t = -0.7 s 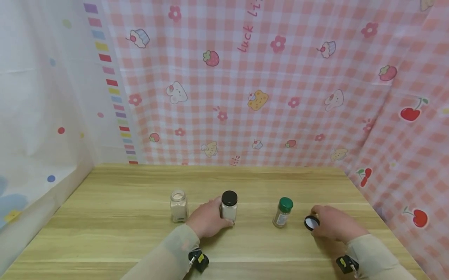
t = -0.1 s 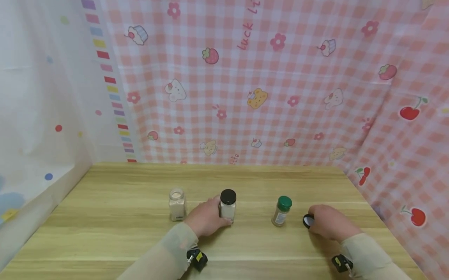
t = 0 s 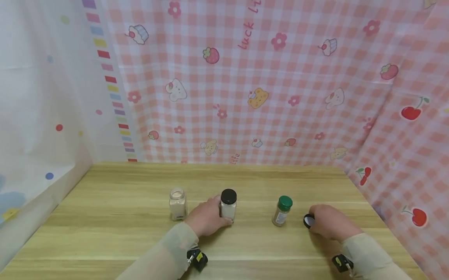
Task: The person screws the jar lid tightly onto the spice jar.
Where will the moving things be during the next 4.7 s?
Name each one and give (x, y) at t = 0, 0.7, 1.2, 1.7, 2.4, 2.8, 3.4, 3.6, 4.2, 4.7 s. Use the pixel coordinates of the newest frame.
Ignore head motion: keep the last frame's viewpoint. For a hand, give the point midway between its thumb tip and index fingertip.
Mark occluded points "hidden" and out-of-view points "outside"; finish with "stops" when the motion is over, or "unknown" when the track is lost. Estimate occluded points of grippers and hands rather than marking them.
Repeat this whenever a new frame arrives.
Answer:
black jar lid: (309, 221) (309, 221) (309, 221) (309, 221) (309, 221) (309, 221) (309, 222) (309, 220) (311, 207) (307, 190)
left hand: (229, 206) (229, 192) (191, 180) (180, 194) (183, 202) stops
right hand: (306, 222) (307, 222) (307, 222) (307, 222) (306, 222) (306, 222) (306, 222) (306, 220) (305, 207) (302, 192)

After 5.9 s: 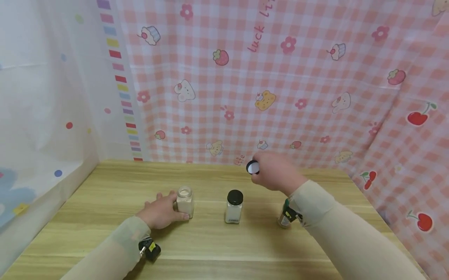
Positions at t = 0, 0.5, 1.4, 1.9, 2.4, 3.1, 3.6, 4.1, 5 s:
black jar lid: (253, 167) (219, 174) (194, 188) (193, 189) (186, 188) (181, 191) stops
right hand: (252, 173) (221, 177) (199, 187) (197, 187) (192, 190) (187, 191) (187, 193) (186, 193) (184, 194)

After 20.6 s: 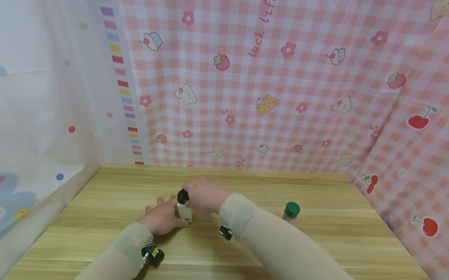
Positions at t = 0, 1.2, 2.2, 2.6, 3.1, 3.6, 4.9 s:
right hand: (187, 199) (186, 199) (187, 199) (187, 199) (186, 198) (187, 198) (197, 185)

